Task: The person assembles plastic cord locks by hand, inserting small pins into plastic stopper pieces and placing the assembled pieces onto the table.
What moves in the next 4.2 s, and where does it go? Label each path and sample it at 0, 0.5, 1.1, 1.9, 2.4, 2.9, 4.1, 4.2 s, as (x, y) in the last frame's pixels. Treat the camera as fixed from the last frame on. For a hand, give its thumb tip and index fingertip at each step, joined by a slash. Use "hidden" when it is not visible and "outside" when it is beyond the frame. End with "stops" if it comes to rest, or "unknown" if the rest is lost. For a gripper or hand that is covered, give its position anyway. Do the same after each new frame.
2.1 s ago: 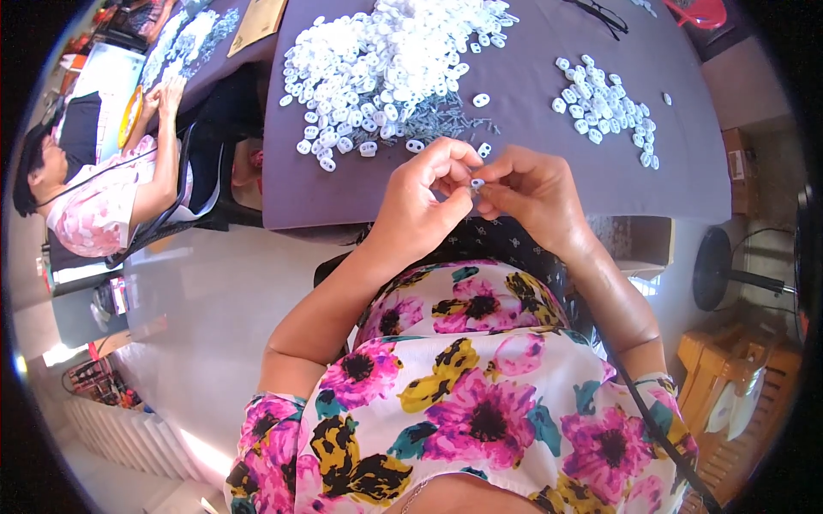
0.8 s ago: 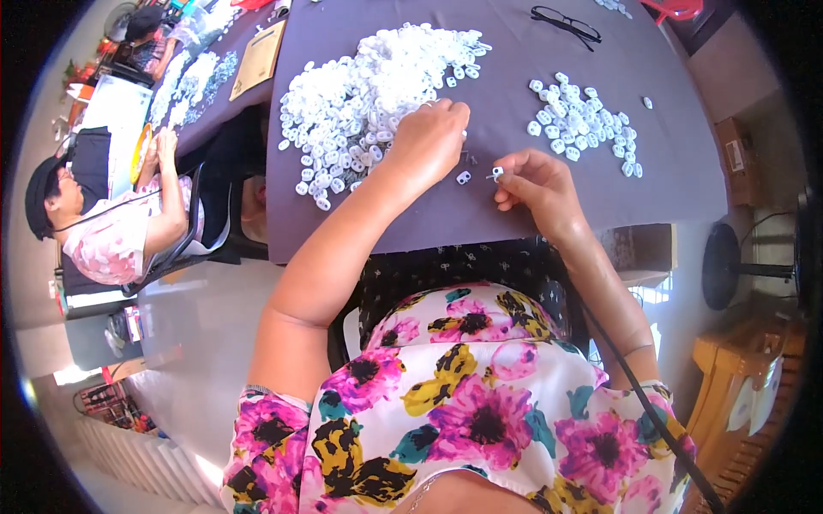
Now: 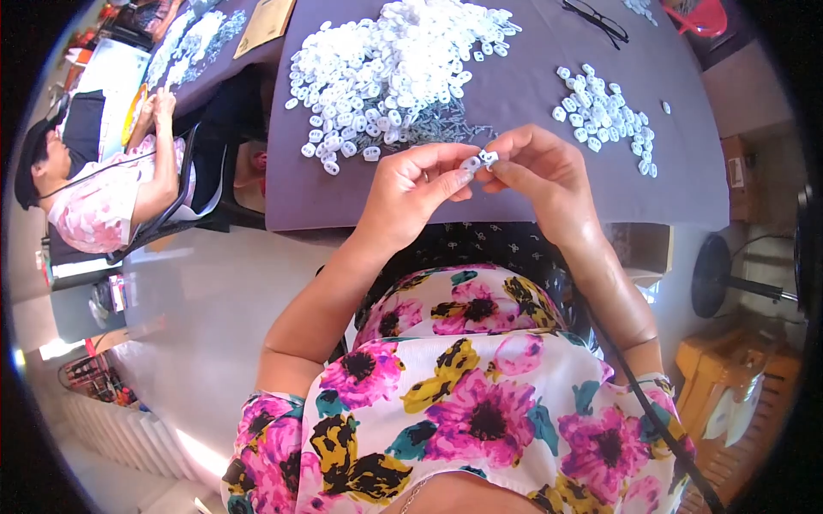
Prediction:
small white cord lock plunger: (491, 158) (492, 157) (515, 142) (495, 161) (502, 156) (497, 162) stops
left hand: (468, 175)/(475, 154) (474, 180)/(483, 159) (467, 162)/(476, 146) (482, 184)/(474, 158) (474, 177)/(480, 152) stops
right hand: (500, 163)/(493, 153) (499, 160)/(492, 153) (520, 150)/(513, 137) (503, 165)/(494, 154) (507, 160)/(502, 151) (504, 165)/(497, 155) stops

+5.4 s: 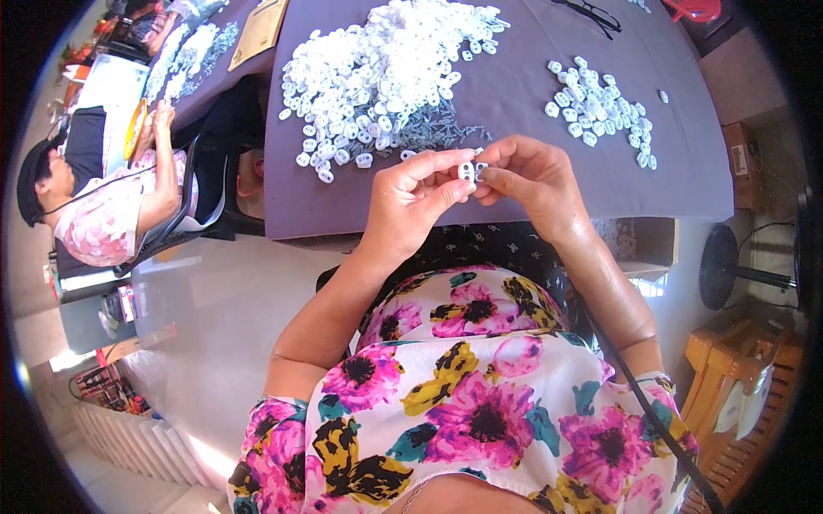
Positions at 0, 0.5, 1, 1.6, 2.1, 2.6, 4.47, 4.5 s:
white two-hole cord lock housing: (467, 172) (469, 175) (473, 177) (484, 207) (495, 226) (493, 218) (535, 110) (535, 110)
small white cord lock plunger: (481, 168) (483, 171) (483, 174) (491, 214) (499, 232) (495, 226) hidden hidden
left hand: (468, 188)/(470, 153) (469, 190)/(472, 156) (473, 191)/(479, 157) (479, 211)/(492, 167) (489, 223)/(502, 174) (485, 216)/(497, 167) (456, 152)/(455, 147) (458, 151)/(457, 146)
right hand: (485, 171)/(480, 163) (488, 174)/(485, 166) (487, 177)/(485, 171) (486, 233)/(475, 202) (484, 246)/(489, 216) (486, 245)/(485, 210) (487, 159)/(485, 147) (489, 161)/(488, 149)

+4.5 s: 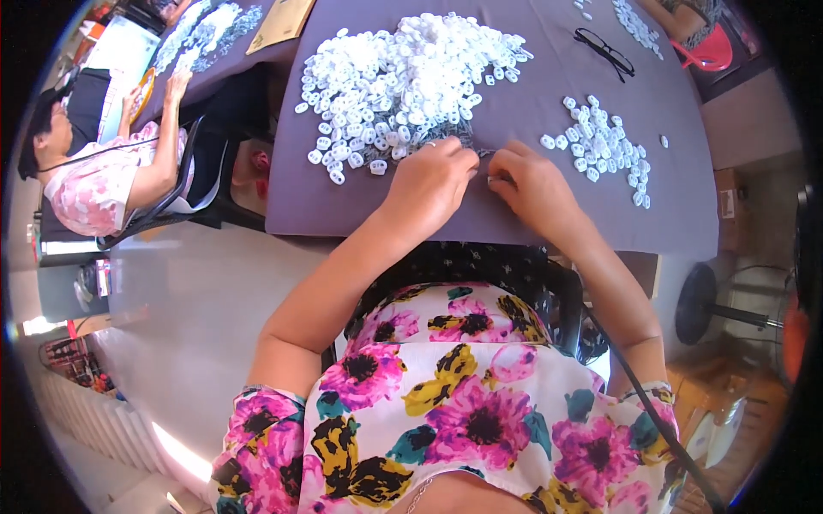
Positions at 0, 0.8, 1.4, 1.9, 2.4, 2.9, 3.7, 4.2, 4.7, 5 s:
small white cord lock plunger: hidden (527, 189) (503, 175) (500, 181) (500, 182) (498, 187) (494, 195) (508, 178) (512, 176) (519, 174)
white two-hole cord lock housing: hidden hidden hidden hidden hidden hidden hidden hidden (448, 115) (461, 126)
small gray spring pin: hidden hidden (475, 174) (483, 185) (486, 186) (484, 189) (485, 197) (497, 181) (499, 179) (505, 175)
left hand: (470, 170)/(470, 165) (487, 156)/(491, 152) (464, 176)/(462, 171) (474, 190)/(467, 181) (477, 190)/(482, 179) (475, 193)/(480, 184) (481, 197)/(483, 190) (444, 152)/(449, 142) (447, 122)/(445, 108) (462, 137)/(460, 126)
right hand: (497, 183)/(498, 172) (521, 194)/(527, 186) (502, 183)/(497, 173) (498, 185)/(494, 175) (499, 188)/(493, 179) (498, 191)/(493, 184) (497, 194)/(495, 194) (508, 183)/(506, 178) (512, 181)/(510, 175) (515, 180)/(514, 173)

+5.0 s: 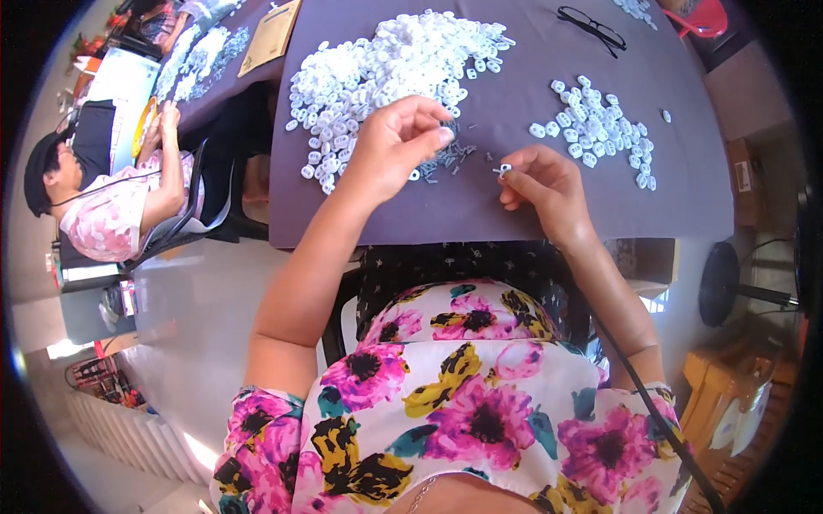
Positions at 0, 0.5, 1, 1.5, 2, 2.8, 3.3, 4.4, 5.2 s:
small white cord lock plunger: (505, 170) (485, 182) (487, 173) (484, 175) (488, 170) (490, 181) (484, 190) stops
white two-hole cord lock housing: (445, 126) (454, 181) (465, 197) (471, 193) (468, 183) (462, 186) (465, 191) (464, 196) (470, 196)
small gray spring pin: (496, 171) (476, 185) (477, 176) (476, 178) (478, 172) (481, 184) (476, 193) hidden hidden
left hand: (447, 137)/(445, 125) (456, 191)/(465, 165) (465, 209)/(470, 189) (466, 192)/(472, 181) (465, 188)/(476, 176) (466, 196)/(470, 173) (472, 206)/(471, 180) stops
right hand: (507, 175)/(505, 168) (490, 185)/(485, 176) (494, 181)/(489, 170) (489, 180)/(485, 172) (495, 173)/(490, 164) (497, 185)/(492, 175) (489, 193)/(484, 185) stops

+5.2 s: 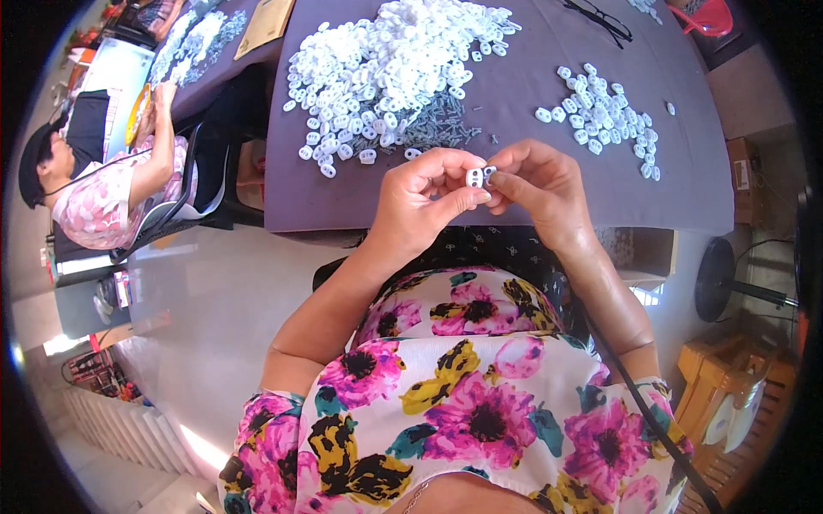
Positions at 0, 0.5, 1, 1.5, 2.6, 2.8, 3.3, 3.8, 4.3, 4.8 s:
small white cord lock plunger: (489, 172) (490, 173) (489, 174) (489, 179) (489, 199) (493, 202) (489, 218) (488, 221) (488, 224) hidden
white two-hole cord lock housing: (475, 179) (478, 178) (476, 178) (476, 180) (479, 193) (484, 195) (486, 212) (489, 220) (487, 217) (484, 228)
left hand: (481, 192)/(480, 167) (480, 198)/(482, 165) (477, 191)/(480, 164) (478, 194)/(482, 164) (477, 203)/(481, 158) (475, 201)/(481, 160) (478, 208)/(487, 177) (481, 218)/(492, 190) (479, 210)/(486, 177) (477, 224)/(487, 193)
right hand: (496, 175)/(494, 167) (499, 173)/(496, 166) (495, 175)/(491, 167) (494, 181)/(489, 172) (492, 214)/(480, 176) (487, 220)/(478, 185) (484, 234)/(480, 204) (480, 235)/(485, 213) (478, 231)/(481, 207) (475, 241)/(485, 223)

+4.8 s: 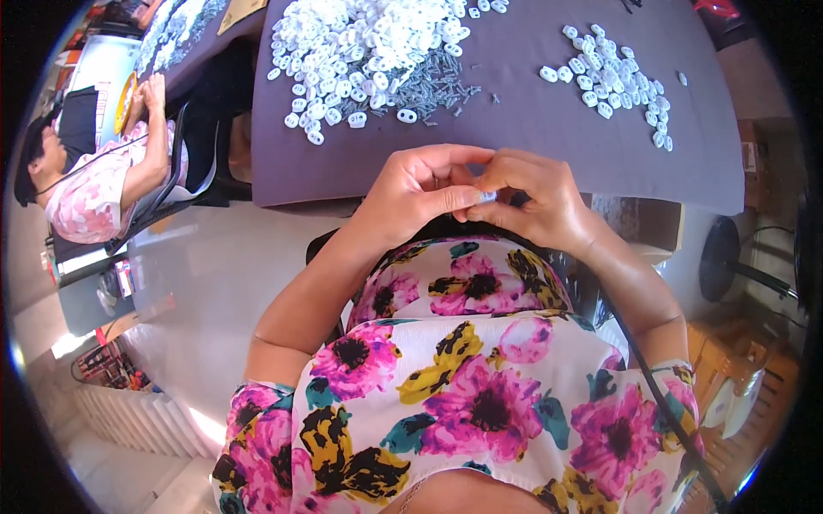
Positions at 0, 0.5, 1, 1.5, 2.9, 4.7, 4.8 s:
white two-hole cord lock housing: (487, 197) (483, 191) (481, 178) (479, 178) hidden hidden hidden
left hand: (480, 192)/(491, 158) (471, 189)/(481, 146) (470, 177)/(478, 133) (465, 175)/(476, 136) (452, 128)/(459, 101) (473, 156)/(478, 127) (473, 156)/(477, 128)
right hand: (478, 211)/(489, 191) (476, 208)/(476, 178) (487, 196)/(482, 166) (485, 193)/(480, 169) (539, 53)/(536, 37) (559, 19)/outside (533, 15)/outside

